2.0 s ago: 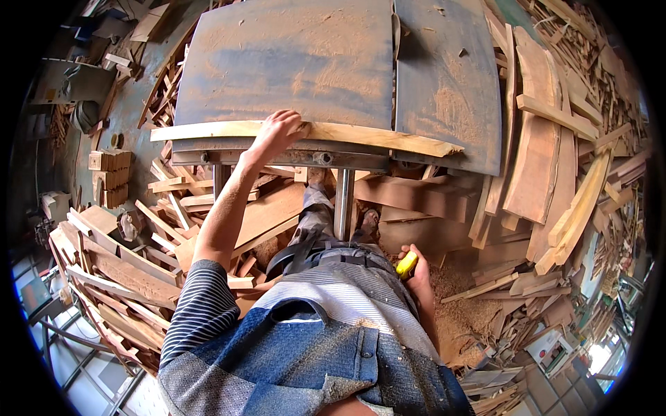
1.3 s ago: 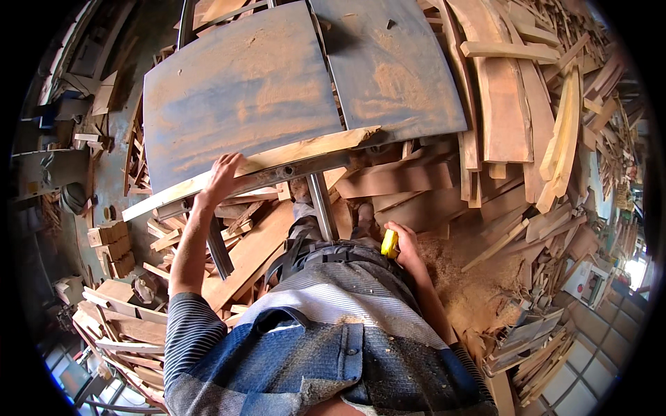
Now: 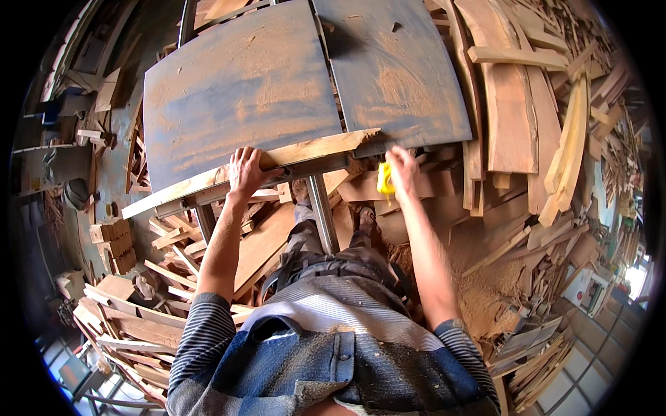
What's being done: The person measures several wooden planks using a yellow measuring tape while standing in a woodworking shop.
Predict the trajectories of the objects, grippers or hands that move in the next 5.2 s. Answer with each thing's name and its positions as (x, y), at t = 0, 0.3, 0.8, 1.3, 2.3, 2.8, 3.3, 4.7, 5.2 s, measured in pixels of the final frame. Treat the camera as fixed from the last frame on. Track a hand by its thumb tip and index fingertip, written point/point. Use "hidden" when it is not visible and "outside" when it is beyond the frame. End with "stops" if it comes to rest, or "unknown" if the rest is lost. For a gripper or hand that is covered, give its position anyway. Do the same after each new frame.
yellow tape measure: (385, 179) (384, 150) (400, 160) (408, 271) (372, 182) (374, 192) (380, 227) (434, 174) (464, 160)
long pale wooden plank: (255, 162) (256, 163) (249, 161) (230, 88) (233, 162) (240, 198) (247, 216) (344, 168) (354, 154)
sliding metal saw table: (241, 94) (241, 102) (241, 91) (227, 36) (234, 89) (228, 135) stops
left hand: (279, 170)/(260, 153) (281, 172)/(263, 154) (278, 167)/(259, 150) (264, 87)/(248, 75) (278, 161)/(258, 143) (287, 200)/(268, 184) (182, 237)/(202, 210) (359, 182)/(348, 164) (325, 184)/(312, 163)
right hand: (387, 153)/(393, 149) (382, 126)/(382, 129) (400, 134)/(399, 135) (411, 255)/(411, 260) (369, 154)/(370, 151) (357, 176)/(359, 160) (370, 217)/(363, 206) (442, 140)/(434, 144) (468, 138)/(465, 146)

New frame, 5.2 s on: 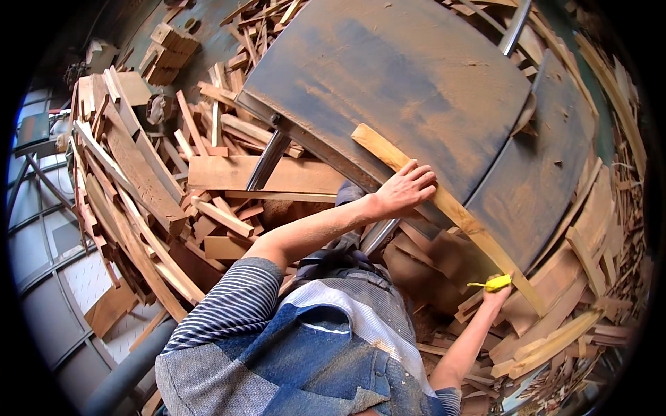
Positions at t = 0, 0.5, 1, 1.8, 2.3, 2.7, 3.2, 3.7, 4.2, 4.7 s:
yellow tape measure: (497, 282) (493, 298) (478, 291) (464, 271) (472, 282) (505, 244) (532, 205) (539, 205) (511, 301) (450, 334)
long pale wooden plank: (450, 206) (435, 228) (418, 218) (435, 215) (445, 210) (474, 168) (495, 129) (459, 74) (427, 121) (401, 159)
short pale wooden plank: hidden hidden hidden hidden hidden hidden hidden (543, 177) (544, 283) (476, 327)
sliding metal saw table: (387, 94) (387, 94) (387, 94) (387, 94) (421, 94) (444, 57) (463, 31) (466, 16) (449, 49) (431, 82)
left hand: (419, 211)/(432, 190) (416, 216)/(424, 207) (398, 199)/(404, 190) (392, 197)/(397, 172) (395, 187)/(398, 160) (430, 142)/(431, 117) (455, 101)/(456, 79) (464, 88)/(464, 67) (431, 140)/(438, 113) (403, 168)/(411, 149)
right hand: (514, 273)/(508, 275) (506, 293)/(507, 288) (492, 283)/(485, 282) (481, 261)/(474, 260) (481, 272)/(499, 260) (511, 230)/(529, 216) (536, 191)/(547, 181) (543, 192)/(556, 183) (529, 287)/(541, 288) (480, 333)/(479, 331)

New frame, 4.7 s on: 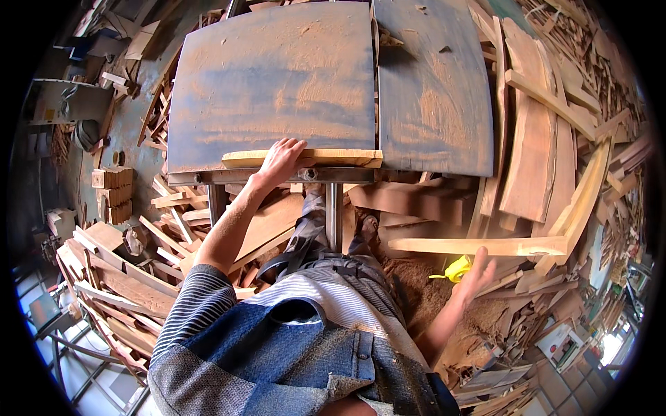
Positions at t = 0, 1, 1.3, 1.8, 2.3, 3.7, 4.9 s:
yellow tape measure: (458, 269) (442, 272) (435, 266) (422, 257) (435, 257) (451, 222) (409, 257)
long pale wooden plank: (304, 157) (262, 99) stops
short pale wooden plank: (479, 246) (475, 244) (464, 228) (378, 166) (343, 175) (354, 196) (316, 157)
sliding metal saw table: (276, 85) (262, 118) (262, 118) (262, 118) (262, 118) (262, 118) (272, 89)
left hand: (309, 162)/(304, 144) (267, 142)/(262, 132) (342, 204)/(339, 185) (386, 198)/(391, 186) (336, 175)/(339, 171) (333, 197)/(332, 184) (311, 168)/(297, 148)
right hand: (484, 250)/(487, 248) (464, 249)/(476, 243) (445, 238)/(458, 227) (427, 225)/(438, 212) (451, 235)/(452, 231) (456, 198)/(452, 199) (418, 232)/(417, 231)

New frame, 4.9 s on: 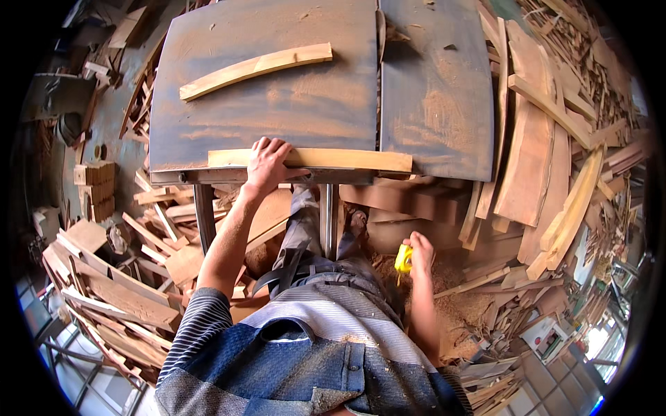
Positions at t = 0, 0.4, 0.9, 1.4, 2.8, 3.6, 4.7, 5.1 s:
yellow tape measure: (403, 259) (389, 280) (388, 282) (387, 281) (380, 268) hidden (491, 319) (507, 277)
long pale wooden plank: (256, 67) (256, 67) (256, 67) (256, 67) (278, 124) (484, 255) (506, 302) hidden
short pale wooden plank: (310, 158) (313, 85) (306, 38) (296, 94) hidden (473, 253) (506, 308) hidden
sliding metal saw table: (266, 85) (274, 27) outside (255, 28) (317, 164) stops
left hand: (305, 171)/(290, 149) (306, 98)/(292, 79) (311, 51)/(296, 36) (309, 107)/(293, 86) (245, 143)/(235, 133) (446, 295)/(459, 268) (372, 265)/(374, 248) (368, 260)/(369, 246)
right hand: (413, 234)/(411, 233) (396, 266)/(396, 268) (398, 263)/(398, 263) (392, 269)/(394, 268) (389, 254)/(392, 251) (431, 283)/(453, 285) (509, 315)/(507, 320) (528, 271)/(528, 272)

